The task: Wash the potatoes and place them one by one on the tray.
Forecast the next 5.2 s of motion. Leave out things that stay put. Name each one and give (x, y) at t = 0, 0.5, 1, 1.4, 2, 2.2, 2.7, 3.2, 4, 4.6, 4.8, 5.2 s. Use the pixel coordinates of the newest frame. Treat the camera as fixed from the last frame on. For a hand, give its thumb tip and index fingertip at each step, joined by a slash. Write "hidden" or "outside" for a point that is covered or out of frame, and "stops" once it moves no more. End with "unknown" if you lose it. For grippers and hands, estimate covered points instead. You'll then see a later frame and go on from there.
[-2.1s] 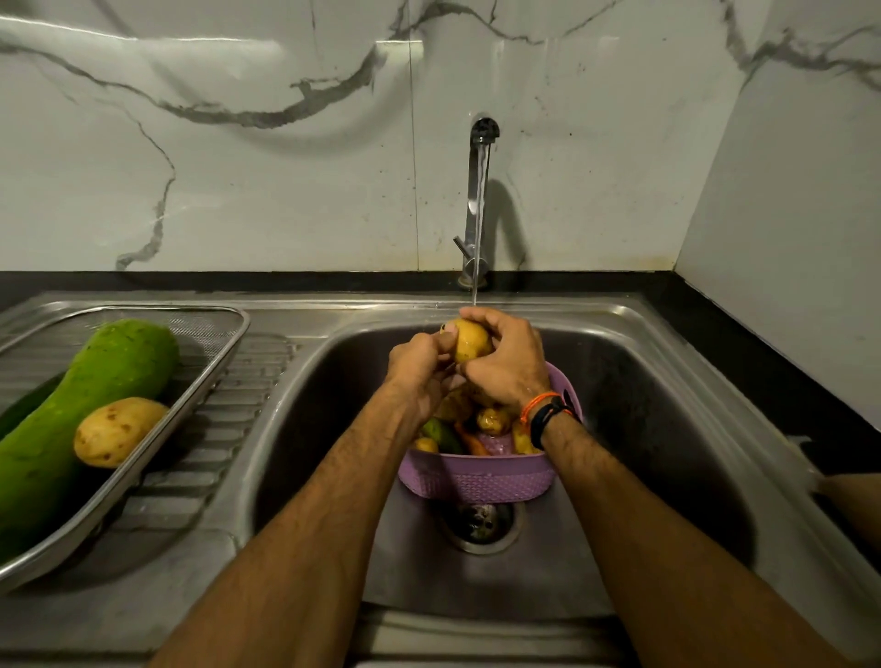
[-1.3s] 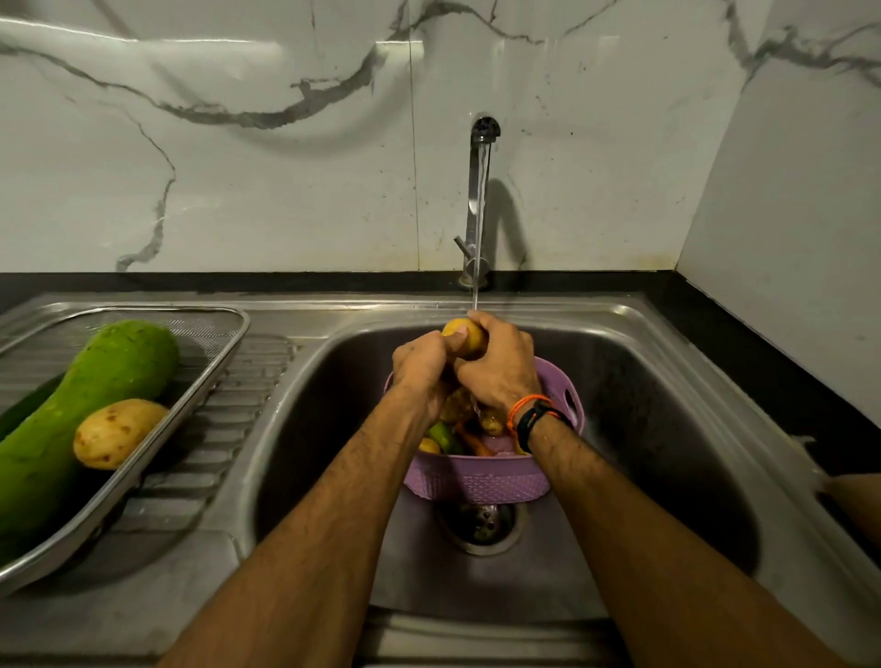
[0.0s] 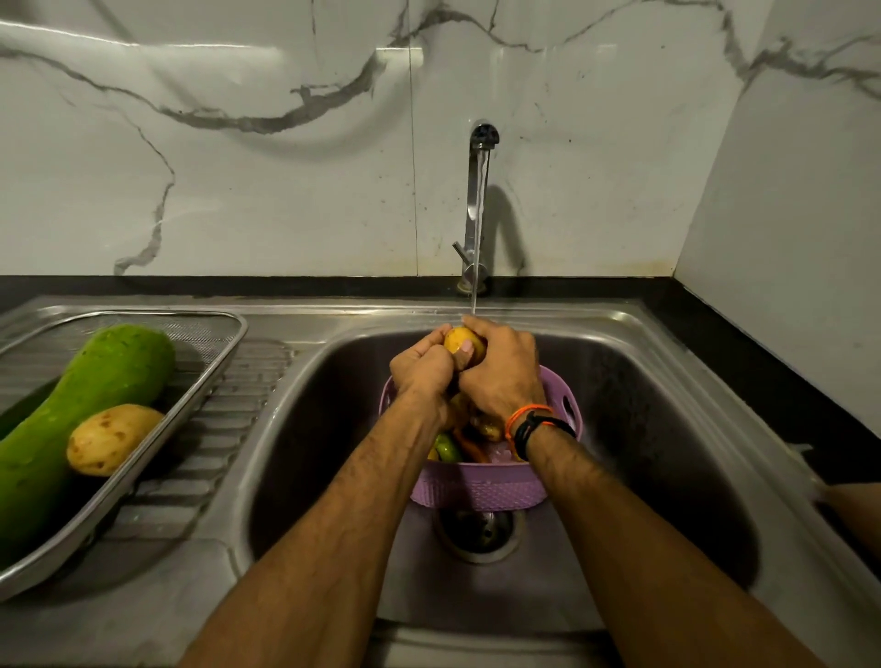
left hand: (468, 348)/(458, 327) (474, 349)/(459, 327) (469, 346)/(461, 327) (466, 343)/(468, 329) (465, 342)/(460, 328) (471, 347)/(468, 332) (465, 350)/(466, 333) (467, 342)/(473, 338) (470, 348)/(476, 334) (473, 350)/(482, 337) (467, 342)/(477, 332) (452, 335)/(462, 328)
right hand: (460, 367)/(467, 311) (461, 369)/(466, 321) (459, 360)/(463, 321) (458, 378)/(462, 315) (462, 360)/(462, 319) (462, 370)/(464, 324) (461, 357)/(460, 330) (460, 364)/(464, 325) (464, 371)/(464, 311) (465, 370)/(471, 317) (460, 340)/(466, 320) (448, 355)/(472, 308)

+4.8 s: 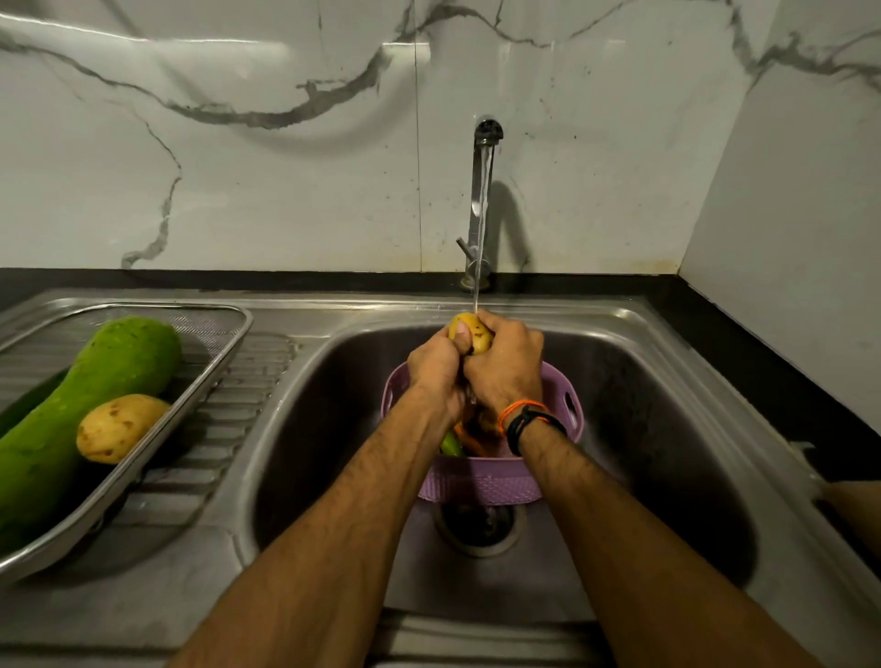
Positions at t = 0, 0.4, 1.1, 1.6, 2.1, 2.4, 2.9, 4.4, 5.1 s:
left hand: (469, 337)/(479, 328) (454, 331)/(465, 323) (469, 338)/(469, 320) (471, 341)/(472, 329) (471, 335)/(471, 332) (470, 346)/(466, 335) (463, 337)/(456, 318) (467, 333)/(465, 328) (469, 337)/(466, 338)
right hand: (462, 336)/(468, 316) (451, 350)/(475, 304) (463, 348)/(467, 309) (460, 364)/(468, 305) (463, 350)/(460, 319) (467, 361)/(463, 318) stops

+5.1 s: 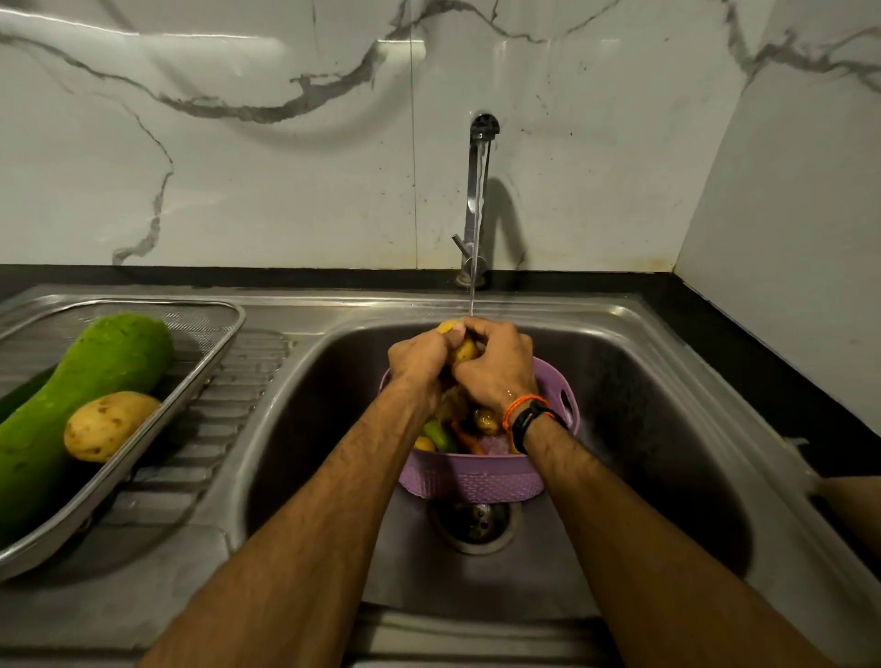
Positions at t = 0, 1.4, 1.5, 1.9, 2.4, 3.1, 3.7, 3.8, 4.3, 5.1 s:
yellow potato: (458, 342) (458, 333) (459, 335) (457, 334) (465, 338) (465, 356) (417, 355) (397, 361) (343, 389) (344, 424)
left hand: (465, 334)/(462, 335) (452, 339)/(455, 325) (453, 341)/(456, 327) (452, 340)/(451, 325) (444, 326)/(453, 332) (416, 327)/(452, 353) (462, 348)/(430, 338) (444, 376)/(412, 345) (352, 422)/(360, 389) (365, 468)/(365, 418)
right hand: (458, 357)/(453, 321) (456, 354)/(465, 308) (453, 359)/(463, 305) (452, 356)/(459, 305) (452, 349)/(470, 323) (523, 322)/(489, 348) (483, 320)/(451, 341) (470, 322)/(441, 353) (398, 463)/(411, 434) (397, 466)/(408, 438)

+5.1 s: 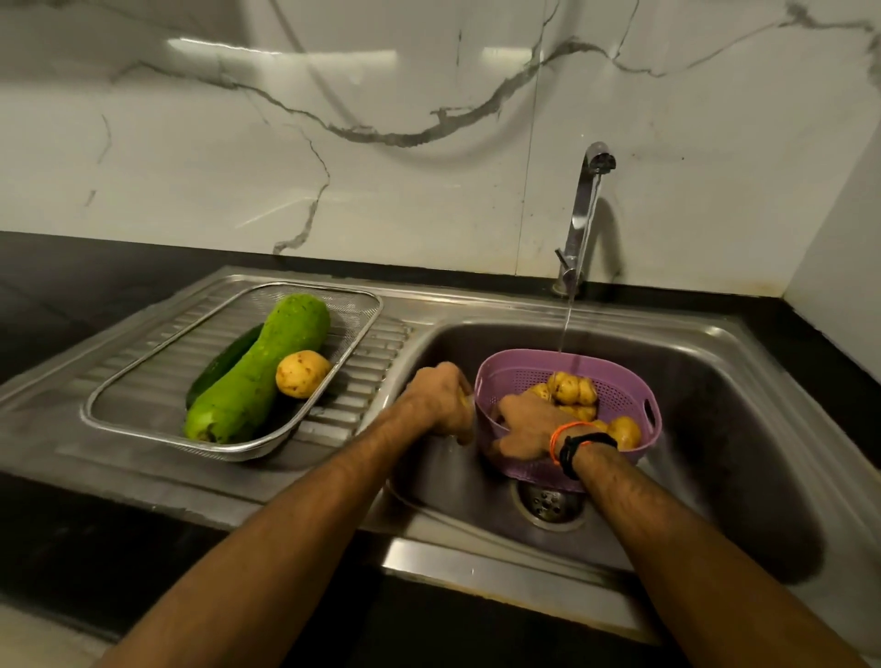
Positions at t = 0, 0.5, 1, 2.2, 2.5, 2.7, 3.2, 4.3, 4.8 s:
yellow potato: (452, 399) (341, 302) (335, 340) stops
small green cucumber: (528, 423) (528, 423) (528, 423) (528, 423) (528, 423) (538, 425) (558, 380) (571, 349) (557, 344)
left hand: (469, 436)/(469, 396) (370, 333)/(341, 276) (327, 348)/(323, 318) (534, 422)/(528, 402) (531, 424)/(535, 411) (518, 417)/(520, 383) (543, 397)/(528, 371) (557, 345)/(573, 341) (550, 333)/(564, 331)
right hand: (491, 440)/(501, 420) (387, 353)/(380, 335) (365, 366)/(365, 332) (586, 427)/(583, 421) (574, 422)/(577, 423) (570, 421)/(573, 423) (569, 431)/(569, 418) (574, 337)/(579, 324) (551, 323)/(565, 318)

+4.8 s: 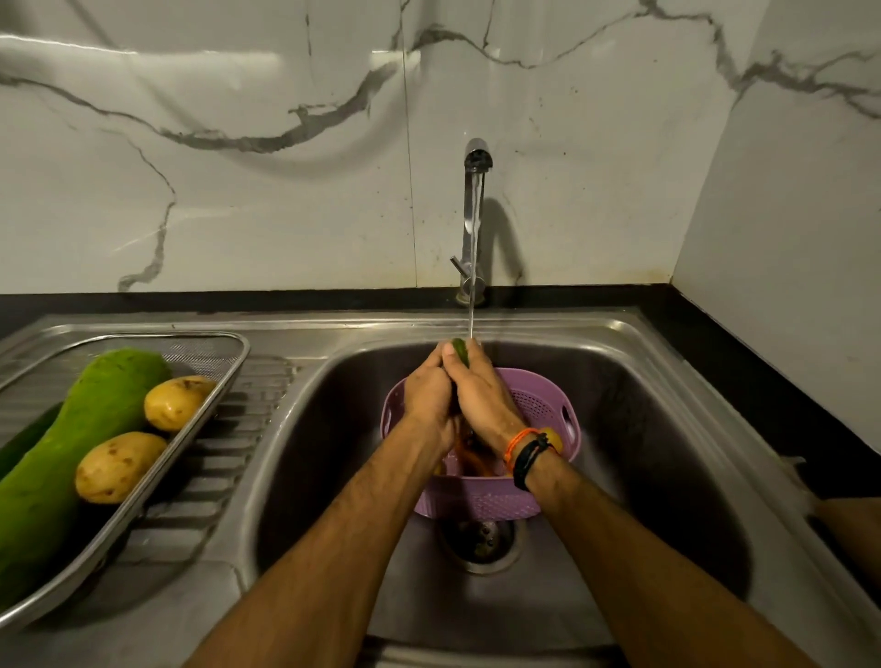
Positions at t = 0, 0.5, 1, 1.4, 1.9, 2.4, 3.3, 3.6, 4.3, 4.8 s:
left hand: (454, 352)/(470, 347) (463, 351)/(486, 348) (456, 356)/(485, 353) (467, 366)/(481, 352) (451, 352)/(474, 352) (448, 378)/(463, 351) (460, 356)/(474, 343) (458, 355)/(474, 346) (457, 351)/(480, 351) (464, 363)/(475, 347)
right hand: (452, 342)/(470, 332) (463, 323)/(487, 320) (451, 321)/(473, 324) (456, 311)/(474, 318) (446, 326)/(468, 324) (464, 348)/(468, 338) (464, 332)/(477, 322) (460, 337)/(474, 325) (452, 339)/(467, 331) (464, 335)/(474, 325)

